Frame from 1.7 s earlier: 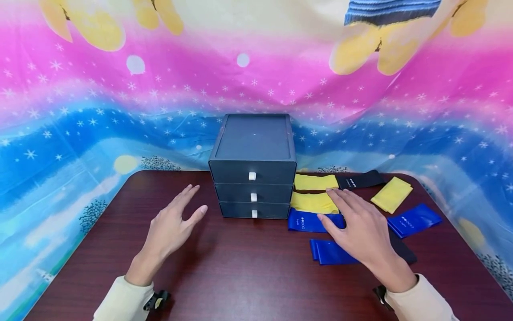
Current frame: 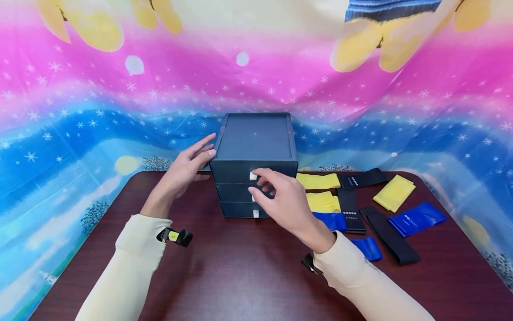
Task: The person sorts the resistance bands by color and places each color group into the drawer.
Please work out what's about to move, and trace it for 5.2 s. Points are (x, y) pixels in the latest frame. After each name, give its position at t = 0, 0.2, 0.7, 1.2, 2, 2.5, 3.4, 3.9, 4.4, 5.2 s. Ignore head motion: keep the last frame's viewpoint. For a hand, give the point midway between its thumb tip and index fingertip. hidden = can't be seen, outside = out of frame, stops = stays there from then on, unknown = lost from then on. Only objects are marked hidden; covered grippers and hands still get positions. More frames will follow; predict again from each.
gray plastic drawer with white tab: (253, 170) (253, 170) (253, 171) (253, 171) (252, 180) (252, 188) (252, 194) stops
right hand: (253, 183) (251, 181) (249, 179) (251, 178) (251, 194) (249, 210) (249, 230) (249, 232) (266, 232) (335, 226)

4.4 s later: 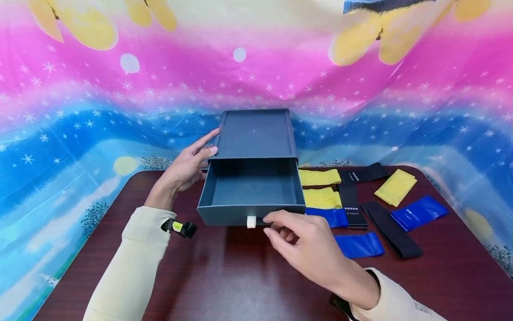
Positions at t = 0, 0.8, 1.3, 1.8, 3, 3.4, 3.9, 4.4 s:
blue resistance band: (354, 245) (354, 245) (354, 245) (354, 245) (349, 242) (348, 242) (343, 241) (334, 237)
right hand: (267, 230) (337, 223) (355, 230) (365, 242) (374, 251) (371, 251) (364, 247) (354, 239)

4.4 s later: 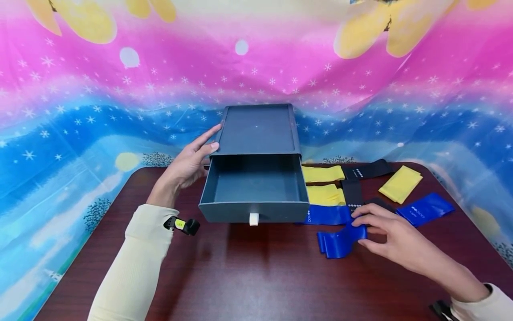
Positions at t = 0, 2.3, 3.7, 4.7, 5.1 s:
blue resistance band: (343, 240) (278, 158) (213, 179) (248, 187) (252, 187)
right hand: (359, 237) (283, 148) (209, 168) (264, 180) (272, 182)

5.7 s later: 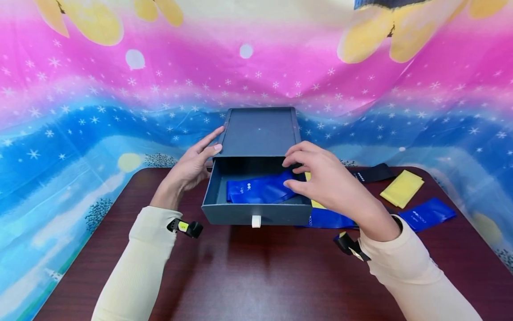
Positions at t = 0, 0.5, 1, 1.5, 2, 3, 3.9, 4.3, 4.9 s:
right hand: (286, 177) (304, 175) (323, 180) (340, 198) (344, 210) (342, 221) stops

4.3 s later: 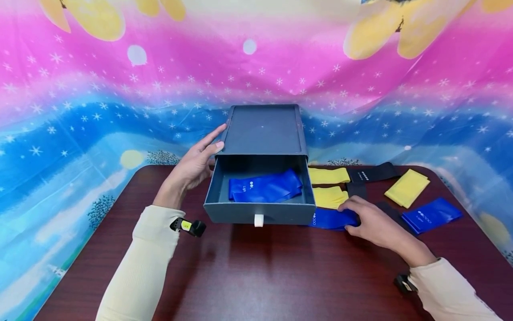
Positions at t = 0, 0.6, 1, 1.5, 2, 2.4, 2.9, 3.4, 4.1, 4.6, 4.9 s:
blue resistance band: (333, 218) (332, 217) (330, 215) (330, 208) (346, 192) (351, 179) (353, 158) (340, 143) (298, 155) (270, 165) (257, 168)
right hand: (344, 221) (343, 219) (339, 214) (340, 205) (351, 188) (357, 175) (361, 154) (351, 136) (305, 149) (270, 156) (255, 156)

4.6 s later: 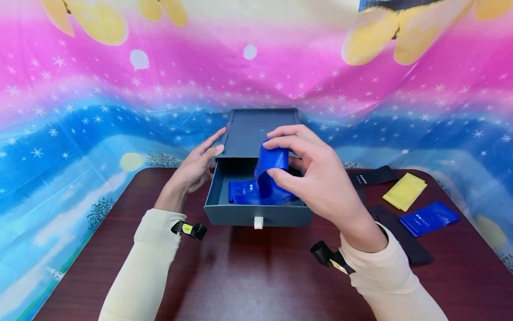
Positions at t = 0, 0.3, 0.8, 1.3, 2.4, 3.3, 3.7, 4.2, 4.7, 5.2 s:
blue resistance band: (270, 167) (257, 170) (234, 175) (231, 180) (251, 190) (258, 190) (264, 190) stops
right hand: (270, 159) (255, 158) (229, 162) (228, 169) (266, 180) (279, 182) (292, 174) (311, 172) (335, 178) (369, 186)

